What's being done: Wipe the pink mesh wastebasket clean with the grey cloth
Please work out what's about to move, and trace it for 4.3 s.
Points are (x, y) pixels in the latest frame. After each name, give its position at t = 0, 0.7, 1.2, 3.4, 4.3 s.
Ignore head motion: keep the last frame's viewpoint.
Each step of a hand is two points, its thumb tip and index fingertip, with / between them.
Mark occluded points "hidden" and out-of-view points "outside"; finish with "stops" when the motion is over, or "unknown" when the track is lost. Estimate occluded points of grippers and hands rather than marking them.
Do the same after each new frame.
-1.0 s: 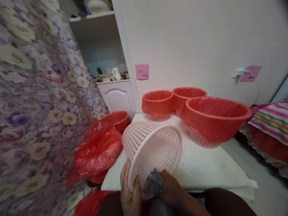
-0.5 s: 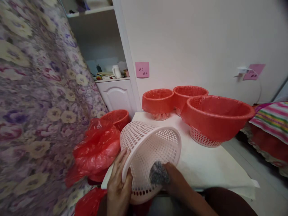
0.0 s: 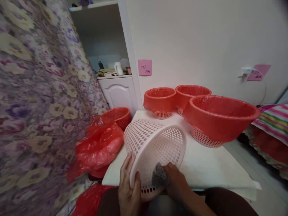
grey cloth: (159, 176) (172, 156) (154, 183) stops
left hand: (137, 172)/(134, 158) (132, 172)/(128, 157) (137, 166)/(132, 150) (132, 173)/(123, 162) (137, 161)/(130, 149)
right hand: (165, 181)/(160, 171) (180, 165)/(173, 152) (156, 196)/(151, 182) (154, 198)/(149, 178) (154, 209)/(145, 183)

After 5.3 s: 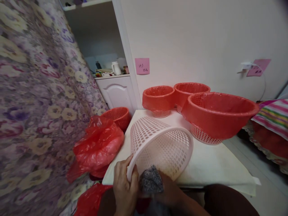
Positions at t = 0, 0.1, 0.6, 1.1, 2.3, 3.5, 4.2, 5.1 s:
pink mesh wastebasket: (160, 151) (158, 151) (157, 155) (160, 152) (156, 151) (158, 155) (154, 157) (153, 157)
grey cloth: (151, 182) (150, 186) (169, 157) (156, 179) (156, 187) (158, 190) (160, 187) (155, 189)
left hand: (134, 167)/(135, 158) (132, 165)/(131, 157) (131, 163)/(132, 151) (136, 167)/(136, 156) (137, 173)/(133, 160) (146, 149)/(150, 135) (139, 164)/(139, 149) (134, 166)/(135, 151)
right hand: (151, 196)/(147, 177) (151, 208)/(143, 182) (178, 165)/(172, 152) (161, 185)/(158, 176) (156, 212)/(148, 180) (165, 204)/(155, 186) (163, 196)/(157, 182) (158, 202)/(151, 182)

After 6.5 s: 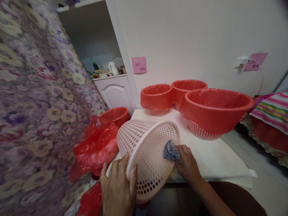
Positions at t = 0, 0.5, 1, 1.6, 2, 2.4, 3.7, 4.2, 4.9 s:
pink mesh wastebasket: (148, 155) (149, 152) (147, 156) (151, 152) (150, 154) (152, 150) stops
grey cloth: (171, 152) (151, 186) (172, 151) (154, 179) (165, 160) (166, 164) hidden (174, 147) (163, 168)
left hand: (135, 169)/(131, 157) (134, 166)/(130, 151) (130, 164)/(131, 150) (133, 162)/(132, 149) (131, 164)/(128, 151) (138, 166)/(135, 154) (137, 162)/(132, 148) (139, 168)/(134, 153) (139, 165)/(136, 151)
right hand: (177, 160)/(172, 149) (153, 206)/(145, 183) (177, 160)/(173, 148) (158, 188)/(154, 176) (167, 171)/(163, 156) (174, 169)/(167, 159) unknown

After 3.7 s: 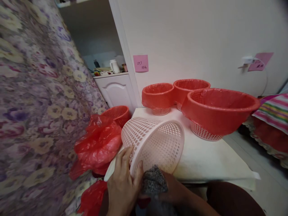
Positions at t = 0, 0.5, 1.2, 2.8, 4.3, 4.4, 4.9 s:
pink mesh wastebasket: (153, 149) (153, 151) (154, 150) (154, 151) (160, 149) (159, 150) (156, 150)
grey cloth: hidden (176, 148) (164, 168) (151, 186) hidden (171, 152) (153, 172)
left hand: (139, 162)/(134, 147) (140, 168)/(135, 153) (140, 165)/(137, 151) (128, 166)/(128, 152) (142, 152)/(140, 138) (140, 157)/(137, 142) (137, 164)/(132, 150)

